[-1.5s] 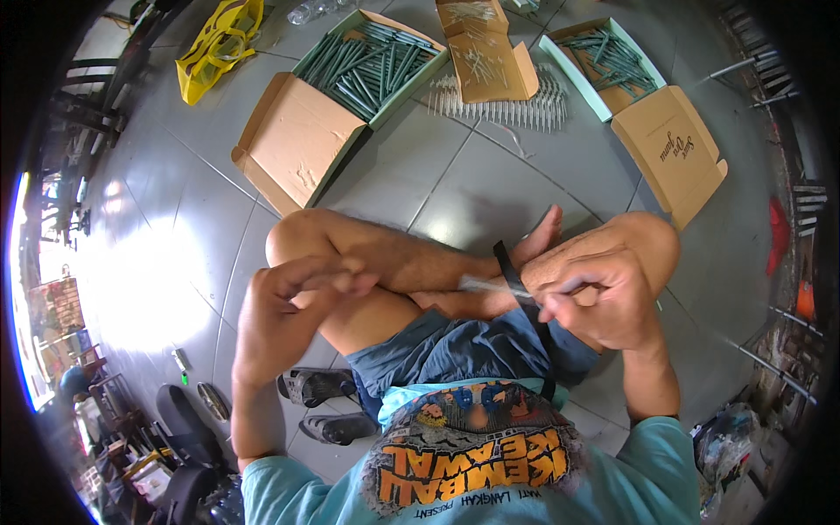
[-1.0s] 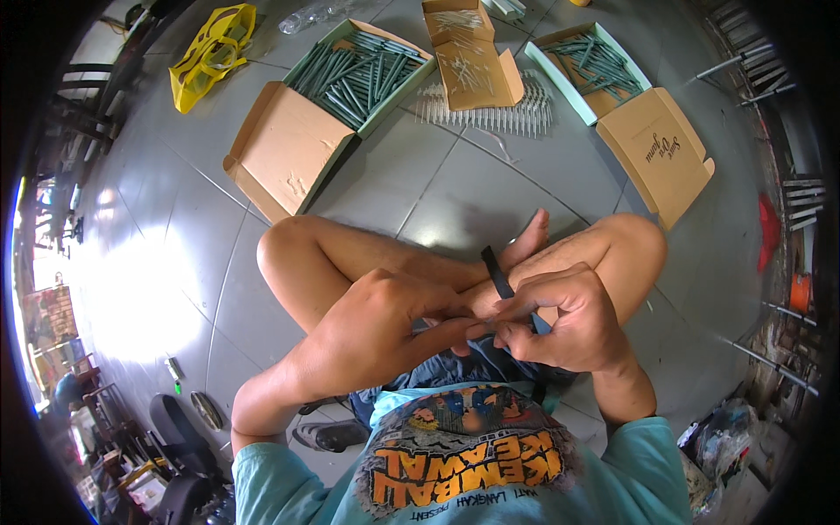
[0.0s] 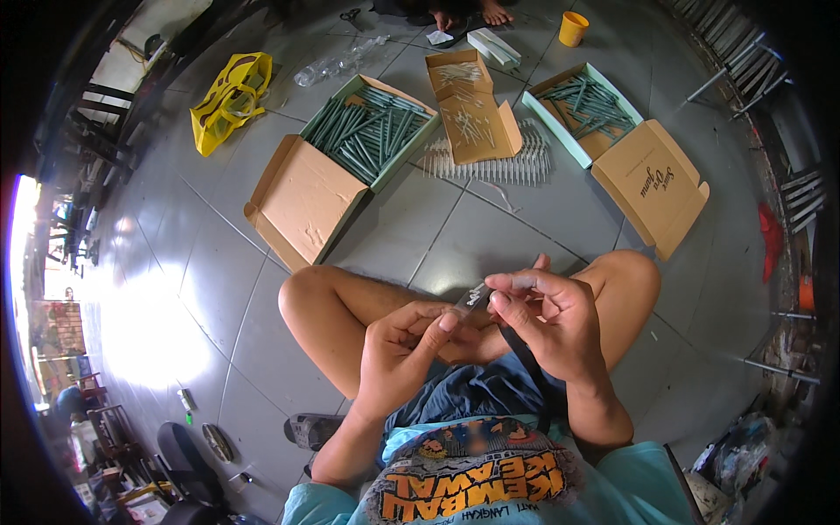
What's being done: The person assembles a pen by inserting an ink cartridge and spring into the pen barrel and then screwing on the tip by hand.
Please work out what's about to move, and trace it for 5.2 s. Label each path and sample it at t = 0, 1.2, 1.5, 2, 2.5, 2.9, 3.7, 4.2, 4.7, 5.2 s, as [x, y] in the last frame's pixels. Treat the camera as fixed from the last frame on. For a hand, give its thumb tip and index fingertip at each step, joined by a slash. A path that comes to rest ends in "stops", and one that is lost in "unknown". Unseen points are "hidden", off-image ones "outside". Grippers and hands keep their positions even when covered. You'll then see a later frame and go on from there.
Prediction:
clear sticker strip with white lettering: [470, 301] [477, 308] [490, 323] [495, 325] [495, 325] [495, 323] [490, 317] [496, 309] stops
left hand: [449, 319]/[460, 310] [461, 311]/[468, 303] [469, 316]/[481, 316] [475, 320]/[485, 317] unknown
right hand: [499, 299]/[494, 279] [485, 322]/[480, 316] [505, 328]/[495, 325] [508, 325]/[499, 327] [507, 326]/[496, 324] [507, 323]/[497, 326] [505, 317]/[499, 317] [503, 316]/[505, 308] stops

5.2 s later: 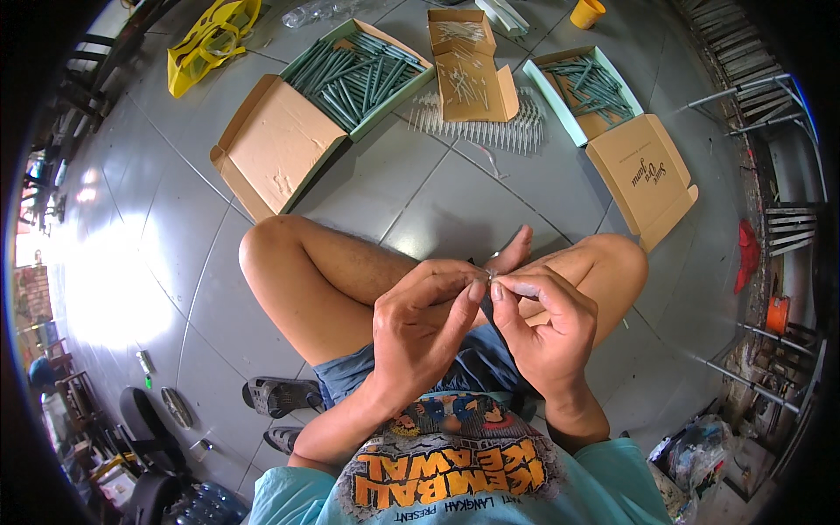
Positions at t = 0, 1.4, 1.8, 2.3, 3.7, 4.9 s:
left hand: [479, 288]/[477, 281] [469, 294]/[480, 283] [469, 285]/[469, 274] [476, 286]/[471, 270] [467, 285]/[465, 274] [456, 277]/[472, 283]
right hand: [497, 289]/[506, 279] [503, 285]/[498, 284] [517, 282]/[522, 268] [501, 283]/[505, 265] [498, 285]/[503, 274] [491, 279]/[501, 268]

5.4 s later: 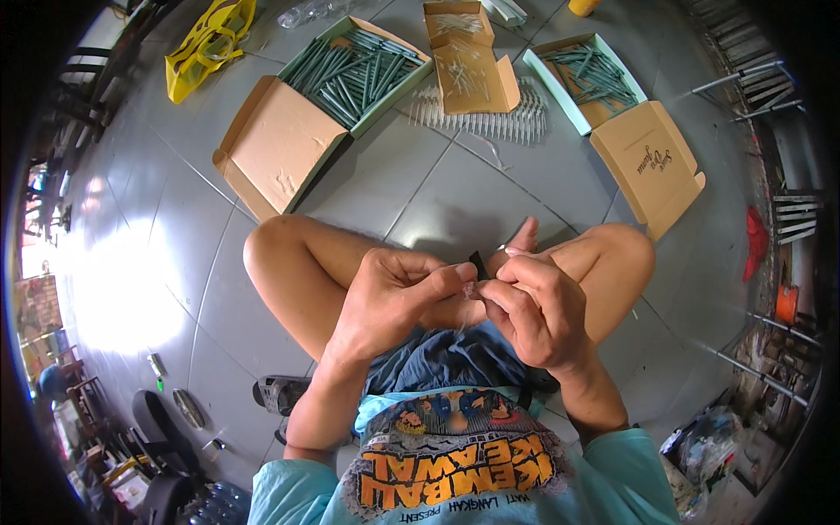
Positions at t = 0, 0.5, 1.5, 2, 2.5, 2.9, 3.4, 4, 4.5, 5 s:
clear sticker strip with white lettering: [469, 291] [465, 295] [462, 300] [452, 290] [449, 286] [445, 290] [443, 290] [460, 276] [470, 271] [474, 270]
left hand: [458, 267]/[461, 291] [448, 261]/[457, 284] [427, 233]/[444, 244] [420, 217]/[436, 233] [413, 207]/[430, 219] [412, 197]/[430, 219] [414, 198]/[430, 219] [435, 216]/[458, 236] [447, 310]/[467, 282] [455, 297]/[470, 301]
right hand: [494, 288]/[491, 283] [489, 294]/[485, 292] [488, 340]/[478, 325] [484, 351]/[472, 337] [477, 352]/[471, 344] [473, 358]/[467, 350] [477, 364]/[463, 350] [483, 286]/[491, 278] [502, 261]/[510, 249] [506, 256]/[515, 249]

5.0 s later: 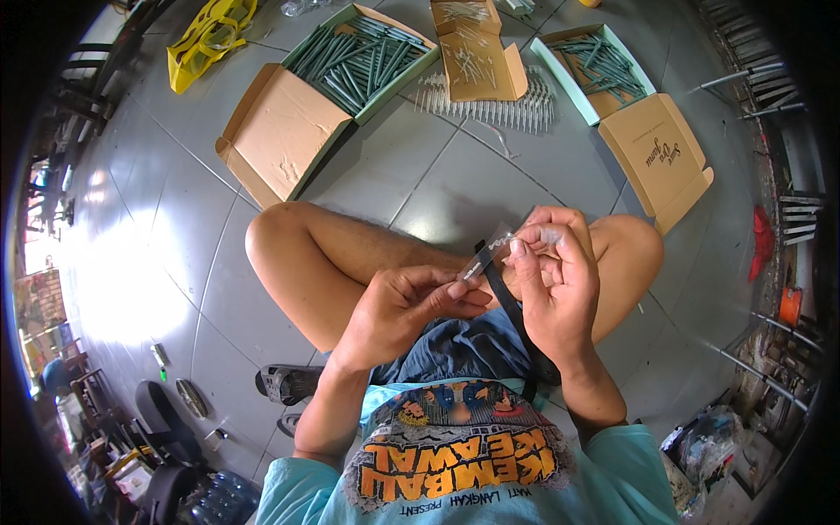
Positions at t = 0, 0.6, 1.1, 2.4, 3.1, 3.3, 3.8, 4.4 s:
clear sticker strip with white lettering: [480, 259] [484, 258] [487, 260] [495, 281] [483, 287] [478, 293] [472, 286] [470, 279]
left hand: [461, 286]/[477, 290] [462, 280]/[480, 288] [467, 291]/[481, 288] [491, 244]/[513, 279] [480, 239]/[497, 273] [471, 229]/[488, 267] [458, 213]/[476, 244] [450, 201]/[469, 231]
right hand: [514, 244]/[523, 237] [516, 241]/[526, 235] [518, 243]/[525, 233] [507, 284]/[517, 270] [500, 293]/[508, 282] [495, 308]/[502, 299] [490, 323]/[498, 315] [488, 333]/[492, 325]

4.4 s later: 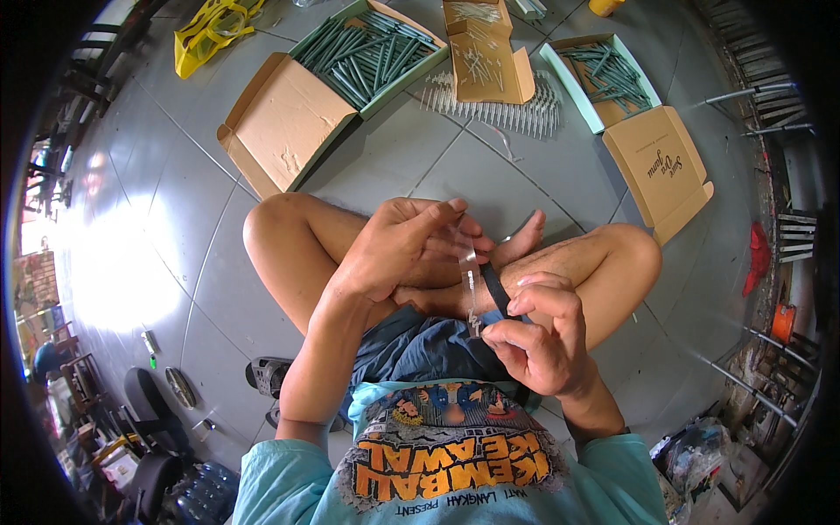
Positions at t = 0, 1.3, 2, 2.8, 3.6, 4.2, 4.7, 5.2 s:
clear sticker strip with white lettering: [471, 280] [466, 283] [465, 285] [462, 288] [458, 289] [453, 290] [450, 293] [447, 296]
left hand: [456, 200]/[472, 232] [447, 191]/[465, 226] [448, 190]/[465, 225] [442, 188]/[460, 220] [440, 185]/[454, 215] [435, 179]/[453, 209] [432, 177]/[449, 208] [425, 173]/[445, 203]
right hand: [487, 335]/[493, 326] [483, 345]/[489, 340] [482, 351]/[489, 344] [482, 359]/[480, 347] [478, 369]/[473, 357] [479, 373]/[469, 362] [476, 380]/[466, 366] [474, 379]/[464, 369]

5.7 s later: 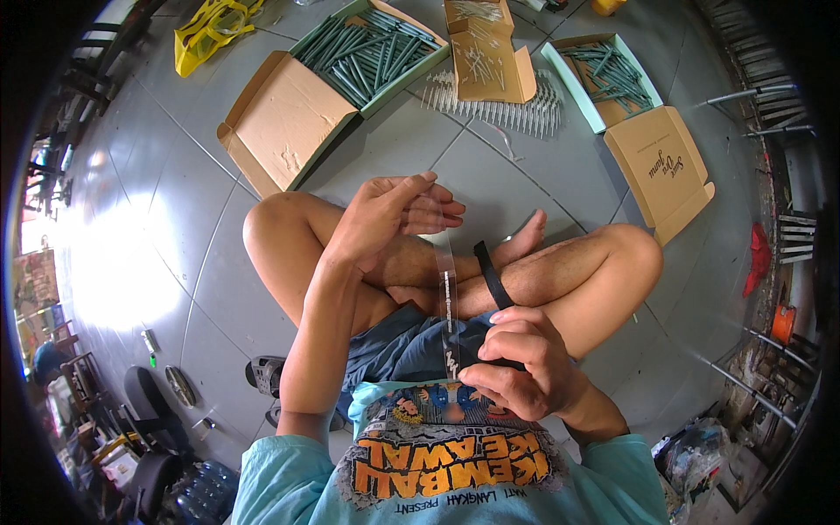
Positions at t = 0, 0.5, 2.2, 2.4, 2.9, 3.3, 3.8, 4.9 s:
clear sticker strip with white lettering: [448, 298] [447, 299] [542, 161] [549, 166] [550, 170] [550, 169] [535, 197] [679, 510]
green pen: hidden hidden hidden hidden hidden hidden [447, 65] [614, 198]
right hand: [475, 383]/[465, 374] [475, 387]/[465, 375] [560, 180]/[567, 171] [564, 184]/[571, 173] [566, 187]/[572, 175] [570, 188]/[576, 182] [573, 221]/[586, 210] unknown

